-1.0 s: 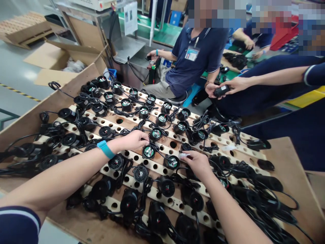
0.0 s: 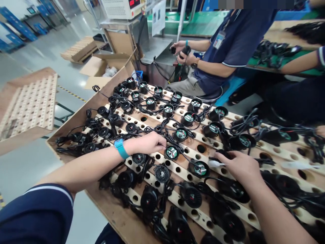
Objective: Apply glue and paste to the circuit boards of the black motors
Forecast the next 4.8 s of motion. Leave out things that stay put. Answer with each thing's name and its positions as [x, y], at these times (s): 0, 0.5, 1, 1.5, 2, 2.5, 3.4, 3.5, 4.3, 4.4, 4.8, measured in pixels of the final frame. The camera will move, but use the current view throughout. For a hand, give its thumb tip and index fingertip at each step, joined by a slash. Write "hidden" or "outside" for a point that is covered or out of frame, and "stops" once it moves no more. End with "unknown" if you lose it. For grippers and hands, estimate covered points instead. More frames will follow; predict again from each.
left hand: [165, 149]/[167, 151] [166, 146]/[163, 150] [167, 145]/[161, 148] [166, 146]/[163, 150] [166, 144]/[163, 149] [167, 143]/[165, 148] [168, 144]/[166, 148] [169, 144]/[166, 148] [167, 144]/[167, 148] [167, 144]/[167, 148] [171, 151]/[166, 149]
right hand: [218, 152]/[226, 157] [181, 191]/[186, 162] [166, 168]/[172, 151] [166, 168]/[170, 151] [173, 158]/[176, 146] [169, 154]/[176, 145] [168, 153]/[176, 147] [168, 152]/[176, 146] [171, 152]/[177, 146] [172, 153]/[177, 147] [173, 154]/[176, 149]

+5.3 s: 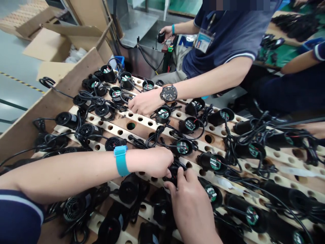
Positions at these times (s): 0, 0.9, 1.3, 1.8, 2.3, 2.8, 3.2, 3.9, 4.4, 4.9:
round black motor cover: [175, 172] [172, 176] [174, 176] [173, 175] [172, 174] [173, 174] [169, 171] [169, 175] [169, 179] [168, 178]
left hand: [170, 178]/[163, 175] [161, 188]/[170, 171] [161, 187]/[171, 173] [172, 176]/[167, 174] [170, 172]/[167, 168] [170, 172]/[169, 163] [171, 171]/[172, 166] [171, 171]/[169, 171] [173, 173]/[166, 174] [171, 172]/[165, 173]
right hand: [173, 179]/[177, 168] [172, 179]/[176, 165] [177, 173]/[180, 176] [176, 172]/[182, 177] [175, 171]/[181, 175] [176, 170]/[182, 180] [176, 168]/[182, 177] [172, 168]/[179, 165] [170, 170]/[177, 162] [170, 170]/[176, 162]

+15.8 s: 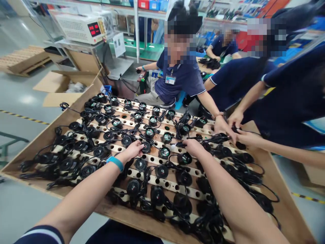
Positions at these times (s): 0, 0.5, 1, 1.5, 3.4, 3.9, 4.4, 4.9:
left hand: [145, 145]/[143, 146] [145, 144]/[142, 146] [143, 145]/[142, 146] [143, 145]/[142, 147] [127, 148]/[129, 151] [55, 167]/[58, 174] [73, 174]/[74, 182] [83, 175]/[82, 181]
right hand: [188, 146]/[183, 144] [189, 148]/[187, 147] [201, 163]/[196, 156] [191, 171]/[189, 171] [154, 162]/[155, 152] unknown

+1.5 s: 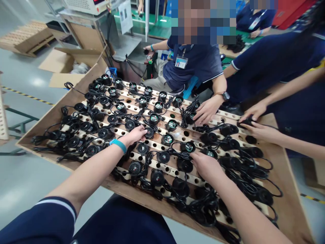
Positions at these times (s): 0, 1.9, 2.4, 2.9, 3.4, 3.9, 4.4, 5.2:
left hand: [147, 131]/[146, 133] [131, 132]/[133, 135] [64, 144]/[68, 150] [80, 152]/[81, 159] [90, 153]/[89, 158] [91, 154]/[89, 158] [93, 155]/[91, 159] [108, 154]/[109, 154]
right hand: [195, 160]/[192, 160] [157, 147]/[159, 139] unknown

